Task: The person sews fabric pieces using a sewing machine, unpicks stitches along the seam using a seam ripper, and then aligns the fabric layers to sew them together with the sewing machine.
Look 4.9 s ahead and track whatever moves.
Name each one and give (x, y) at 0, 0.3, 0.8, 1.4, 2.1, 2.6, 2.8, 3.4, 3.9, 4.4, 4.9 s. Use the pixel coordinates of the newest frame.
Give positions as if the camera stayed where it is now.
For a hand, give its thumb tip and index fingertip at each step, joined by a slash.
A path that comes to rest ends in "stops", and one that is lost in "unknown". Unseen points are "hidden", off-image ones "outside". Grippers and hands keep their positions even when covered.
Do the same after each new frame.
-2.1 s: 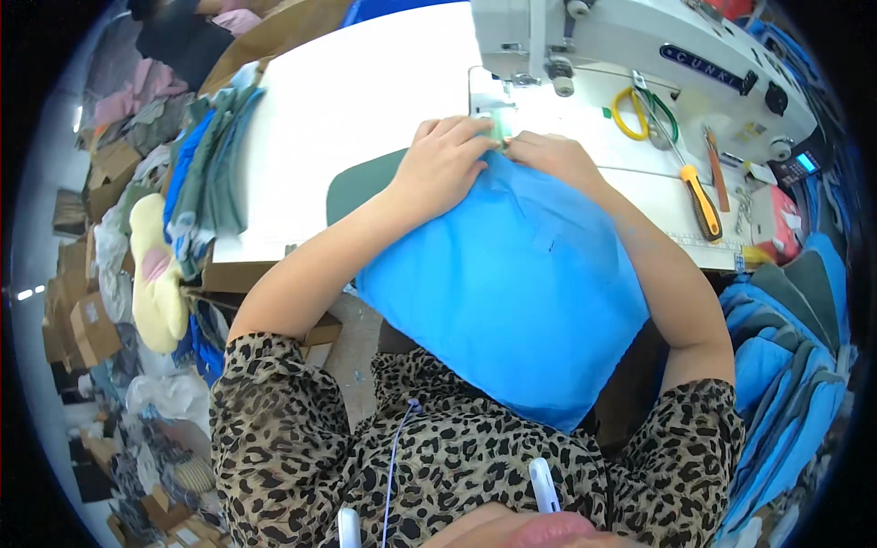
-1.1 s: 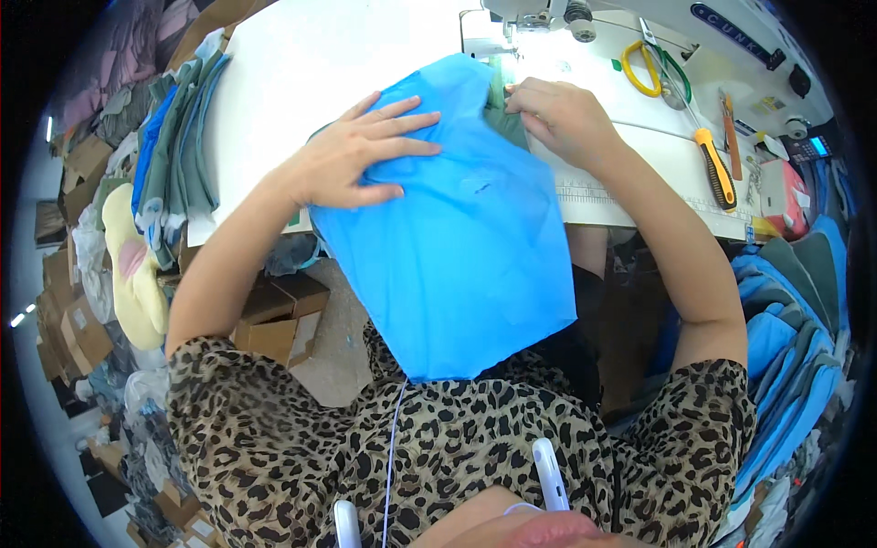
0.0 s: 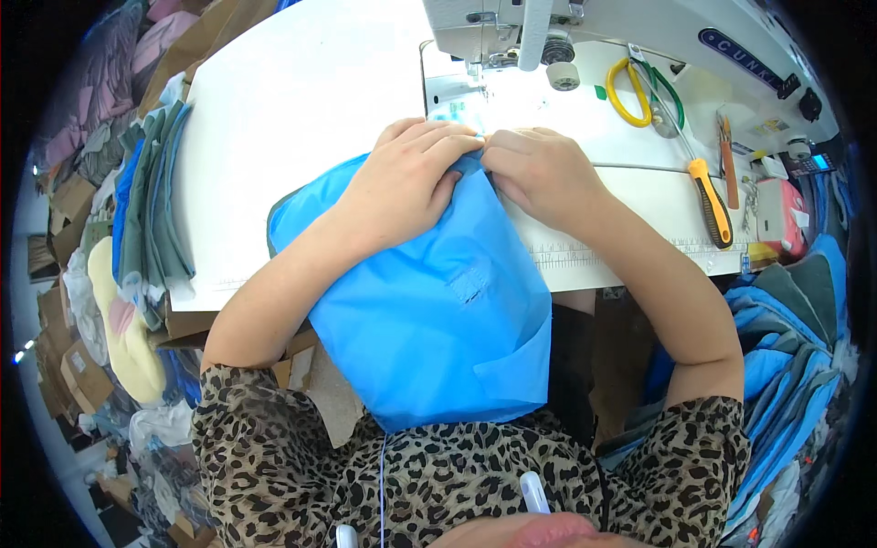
left hand: (447, 173)/(477, 140) (439, 175)/(476, 137) (435, 184)/(480, 149) (433, 191)/(466, 150) (440, 185)/(459, 160) (444, 185)/(461, 161) (445, 183)/(460, 160) (441, 178)/(463, 141) (450, 184)/(475, 151) (445, 184)/(478, 138) (445, 182)/(480, 140)
right hand: (493, 174)/(493, 166) (494, 177)/(493, 172) (493, 181)/(497, 178) (493, 188)/(491, 180) (502, 182)/(494, 177) (504, 186)/(495, 178) (506, 189)/(499, 178) (508, 190)/(501, 181) (507, 185)/(502, 179) stops

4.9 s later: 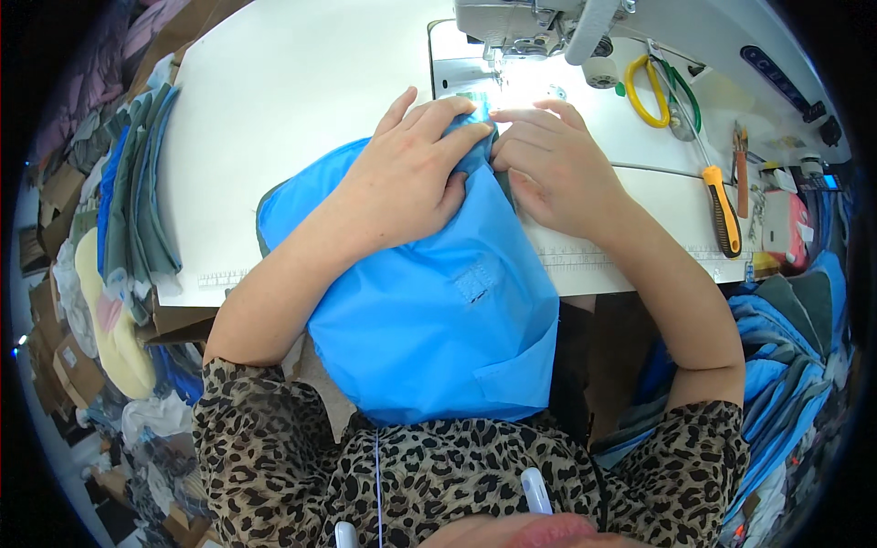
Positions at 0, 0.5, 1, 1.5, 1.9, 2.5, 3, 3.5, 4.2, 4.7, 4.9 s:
blue fabric piece with dark green underlayer: (428, 279) (427, 280) (432, 275) (438, 271) (440, 278) (444, 268) (445, 265) (449, 264) (453, 260) (446, 253) (441, 247)
left hand: (449, 167)/(488, 125) (456, 169)/(482, 128) (465, 159)/(505, 123) (470, 159)/(507, 121) (475, 167)/(507, 129) (478, 147)/(506, 109) (478, 154)/(502, 119) (487, 145)/(506, 113) (483, 145)/(505, 109) (473, 136)/(492, 101) (475, 144)/(502, 113)
right hand: (515, 168)/(506, 166) (515, 171)/(506, 165) (520, 161)/(517, 154) (528, 163)/(524, 157) (532, 171)/(527, 165) (539, 148)/(532, 142) (535, 153)/(527, 149) (540, 144)/(535, 139) (541, 140)/(535, 137) (533, 140)/(525, 131) (535, 157)/(524, 137)

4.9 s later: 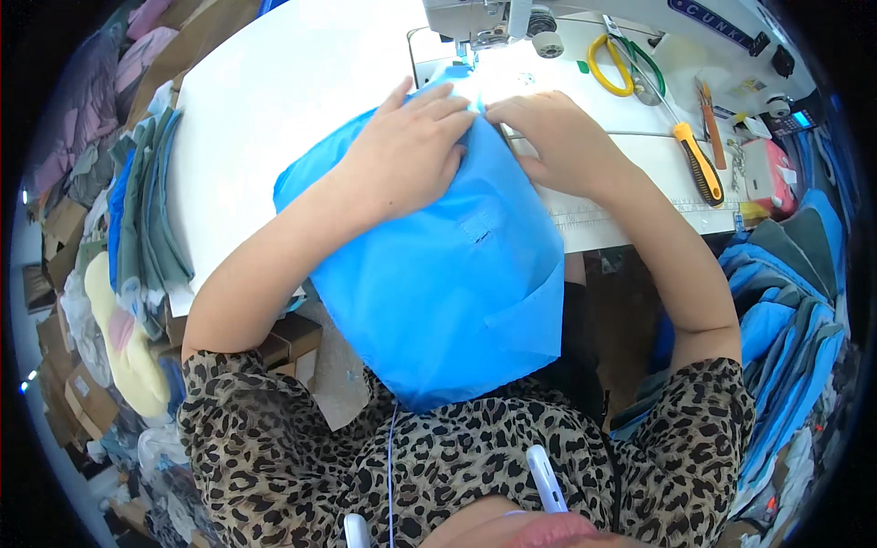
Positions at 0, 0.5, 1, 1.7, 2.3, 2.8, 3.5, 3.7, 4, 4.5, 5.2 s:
left hand: (451, 139)/(473, 109) (423, 153)/(453, 121) (422, 158)/(458, 120) (433, 156)/(471, 125) (436, 163)/(473, 131) (427, 157)/(464, 125) (435, 152)/(471, 121) (432, 149)/(467, 120) (433, 148)/(466, 120) (431, 151)/(468, 123) (421, 158)/(469, 125)
right hand: (510, 145)/(496, 128) (499, 178)/(486, 166) (497, 180)/(487, 168) (509, 181)/(502, 166) (518, 192)/(512, 179) (519, 195)/(510, 176) (510, 197)/(496, 164) (510, 193)/(502, 166) (510, 193)/(497, 165) (515, 203)/(508, 191) (531, 226)/(502, 206)

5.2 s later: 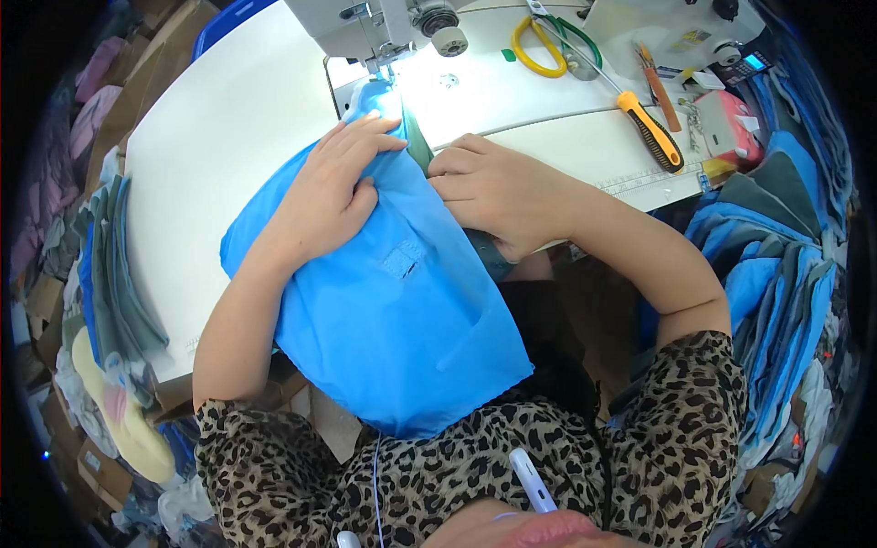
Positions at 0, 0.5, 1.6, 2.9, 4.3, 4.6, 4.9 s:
left hand: (356, 185)/(398, 143) (357, 183)/(396, 142) (359, 175)/(397, 133) (369, 175)/(402, 139) (382, 178)/(416, 143) (391, 178)/(421, 146) (377, 158)/(408, 126)
right hand: (478, 231)/(444, 218) (476, 223)/(458, 215) (454, 194)/(428, 179) (458, 190)/(437, 174) (450, 197)/(433, 176) (463, 184)/(449, 175) (450, 162)/(433, 155)

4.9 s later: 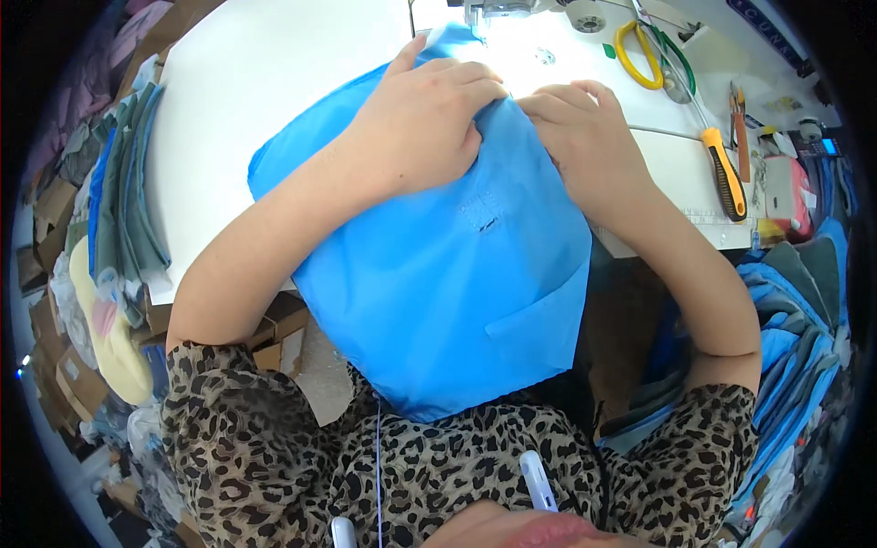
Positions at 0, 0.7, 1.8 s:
left hand: (457, 114)/(499, 90) (450, 132)/(479, 96) (453, 127)/(503, 92)
right hand: (537, 140)/(519, 128) (546, 177)/(531, 160) (545, 166)/(524, 158)

